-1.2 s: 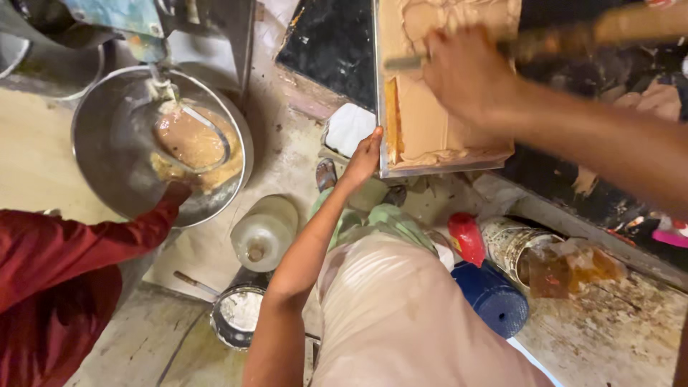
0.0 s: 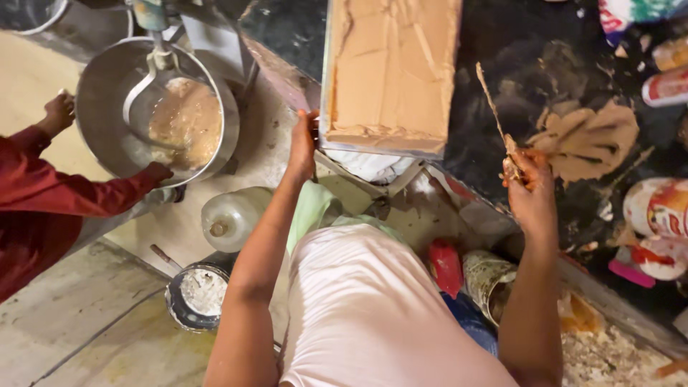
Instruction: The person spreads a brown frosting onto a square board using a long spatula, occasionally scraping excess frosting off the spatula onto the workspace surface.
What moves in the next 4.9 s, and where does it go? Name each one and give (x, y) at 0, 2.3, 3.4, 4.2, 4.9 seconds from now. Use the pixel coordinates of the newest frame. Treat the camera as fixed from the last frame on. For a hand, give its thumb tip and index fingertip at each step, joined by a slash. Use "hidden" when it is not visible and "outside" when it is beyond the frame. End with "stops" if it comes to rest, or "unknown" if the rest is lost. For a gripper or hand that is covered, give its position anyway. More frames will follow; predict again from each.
brown frosted cake on a square board: (389, 62) (420, 82) (423, 63) (410, 31) (409, 59)
long spatula with wooden handle: (512, 156) (487, 97) (514, 201) (477, 6) outside
right hand: (505, 163)/(510, 154) (470, 111)/(475, 108) (510, 208)/(506, 203) (390, 51)/(396, 48) (403, 17)/(409, 16)

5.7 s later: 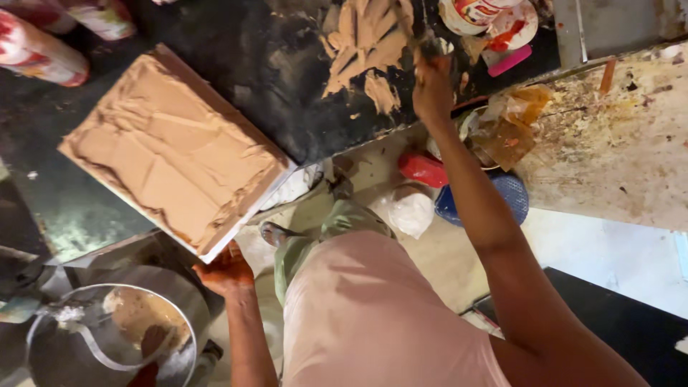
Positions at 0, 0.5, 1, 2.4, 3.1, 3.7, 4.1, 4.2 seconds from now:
brown frosted cake on a square board: (177, 153) (147, 176) (136, 158) (175, 158) (151, 164) (163, 141) (153, 134) (156, 135)
long spatula with wooden handle: (421, 54) (396, 112) (158, 162) (328, 127) (420, 93) (226, 149) (144, 168) (165, 174)
left hand: (190, 265)/(199, 241) (176, 286)/(182, 250) (184, 265)/(195, 242) (188, 264)/(209, 243) (169, 286)/(176, 249) (167, 244)/(192, 225) (171, 236)/(196, 224) (171, 235)/(198, 225)
right hand: (420, 79)/(415, 61) (396, 119)/(387, 113) (138, 233)/(143, 231) (324, 137)/(312, 125) (417, 98)/(411, 98) (201, 200)/(181, 203) (125, 230)/(128, 218) (138, 236)/(143, 224)

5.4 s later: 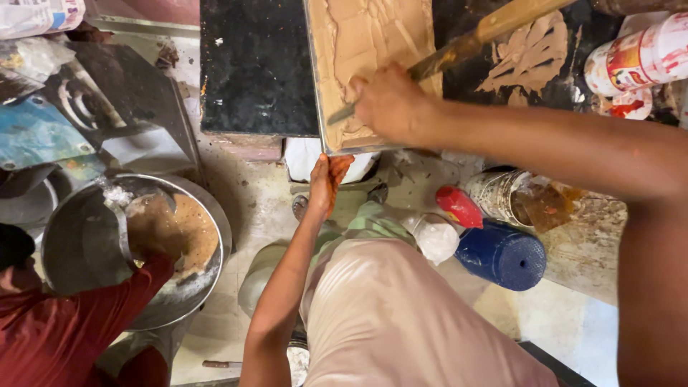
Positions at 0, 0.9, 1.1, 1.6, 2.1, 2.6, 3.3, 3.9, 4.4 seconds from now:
brown frosted cake on a square board: (372, 59) (365, 74) (370, 71) (352, 71) (359, 70) (360, 66) (365, 69) (368, 66) (359, 71)
long spatula with wooden handle: (446, 56) (487, 102) (547, 110) (543, 147) (496, 11) (411, 7) outside (497, 105) (532, 180)
left hand: (321, 156)/(340, 155) (318, 167)/(330, 161) (324, 162)/(333, 154) (309, 163)/(318, 156) (306, 162)/(319, 152) (311, 156)/(329, 150) (314, 155)/(333, 154) (316, 155)/(333, 149) (320, 166)/(329, 154)
right hand: (374, 108)/(380, 105) (479, 114)/(472, 95) (539, 119)/(540, 107) (533, 143)/(524, 139) (417, 52)/(396, 51) (348, 54)/(351, 52) outside (455, 119)/(437, 108) (526, 185)/(532, 171)

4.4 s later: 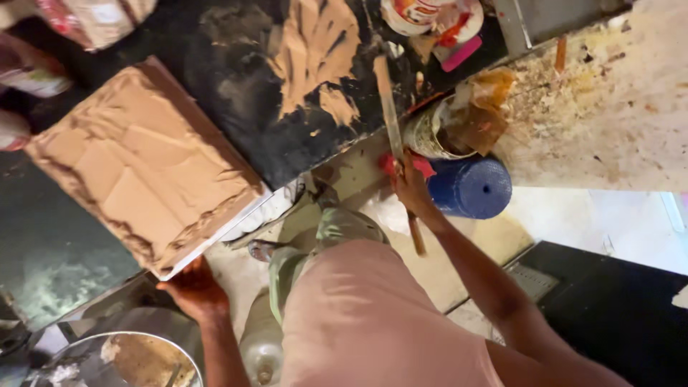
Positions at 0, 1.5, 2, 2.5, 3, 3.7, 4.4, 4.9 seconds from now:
brown frosted cake on a square board: (148, 170) (170, 162) (164, 163) (167, 159) (167, 159) (175, 154) (165, 158) (179, 177)
long spatula with wooden handle: (400, 156) (356, 144) (385, 81) (328, 103) (366, 101) (333, 104) (379, 86) (347, 141)
left hand: (155, 287)/(171, 259) (165, 284)/(192, 259) (170, 281)/(196, 259) (172, 275)/(199, 255) (168, 276)/(201, 252) (180, 270)/(213, 248) (196, 241)/(212, 219) (136, 253)/(164, 236)
right hand: (396, 164)/(396, 146) (351, 154)/(348, 130) (382, 98)/(380, 64) (326, 103)/(324, 87) (373, 126)/(364, 102) (332, 110)/(328, 100) (385, 102)/(379, 80) (356, 156)/(345, 139)

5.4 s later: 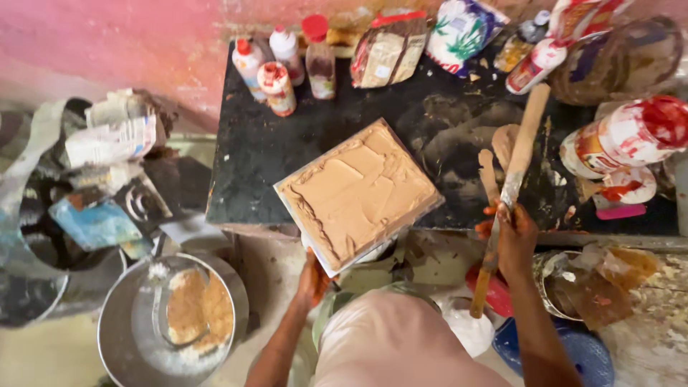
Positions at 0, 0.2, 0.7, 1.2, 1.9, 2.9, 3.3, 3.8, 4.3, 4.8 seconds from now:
brown frosted cake on a square board: (358, 196) (361, 186) (343, 174) (343, 174) (343, 174) (343, 174) (345, 164) (348, 180) (339, 177) (352, 171)
long spatula with wooden handle: (509, 196) (519, 166) (486, 146) (488, 165) (450, 160) outside (649, 231) (557, 224) (535, 208) (425, 194)
left hand: (310, 247)/(332, 247) (298, 224)/(317, 227) (388, 227)/(385, 207) (440, 223)/(442, 236) (386, 242)/(388, 250) (345, 212)/(352, 207) (328, 220)/(340, 215) (308, 236)/(322, 232) (277, 235)/(288, 233) (291, 234)/(310, 228)
right hand: (502, 208)/(495, 203) (514, 180)/(506, 173) (484, 152)/(482, 142) (505, 145)/(505, 137) (586, 118)/(581, 120) outside (640, 236)/(671, 217) (550, 243)/(553, 222) (533, 222)/(529, 205) (421, 203)/(414, 197)

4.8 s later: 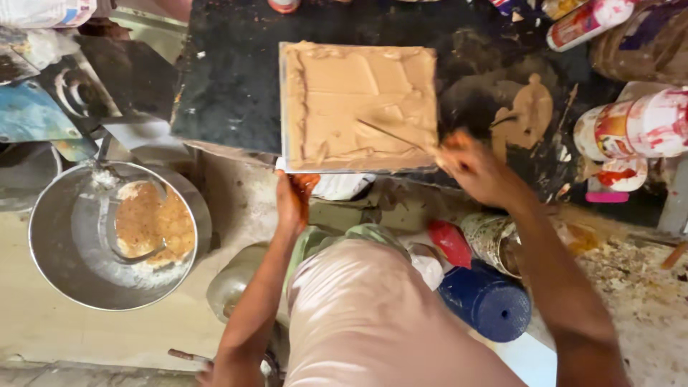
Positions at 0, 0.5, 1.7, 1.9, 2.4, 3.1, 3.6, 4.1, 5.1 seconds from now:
brown frosted cake on a square board: (358, 108) (365, 108) (366, 109) (367, 108) (363, 105) (356, 111) (361, 102) (367, 97) (371, 102)
long spatula with wooden handle: (451, 157) (356, 19) (385, 22) outside (425, 123) (535, 163) (459, 170) (387, 85) (453, 172)
left hand: (279, 172)/(300, 167) (292, 168)/(310, 170) (293, 167)/(309, 170) (293, 167)/(308, 169) (289, 168)/(304, 170) (287, 180)/(303, 167) (282, 161)/(298, 159) (290, 160)/(308, 161) (298, 162)/(311, 162)
right hand: (445, 167)/(438, 158) (308, 61)/(312, 53) (320, 68)/(324, 56) (313, 40)/(324, 38) (339, 149)/(332, 147) (527, 171)/(530, 162) (433, 176)/(419, 159) (314, 126)/(318, 123) (421, 162)/(412, 154)

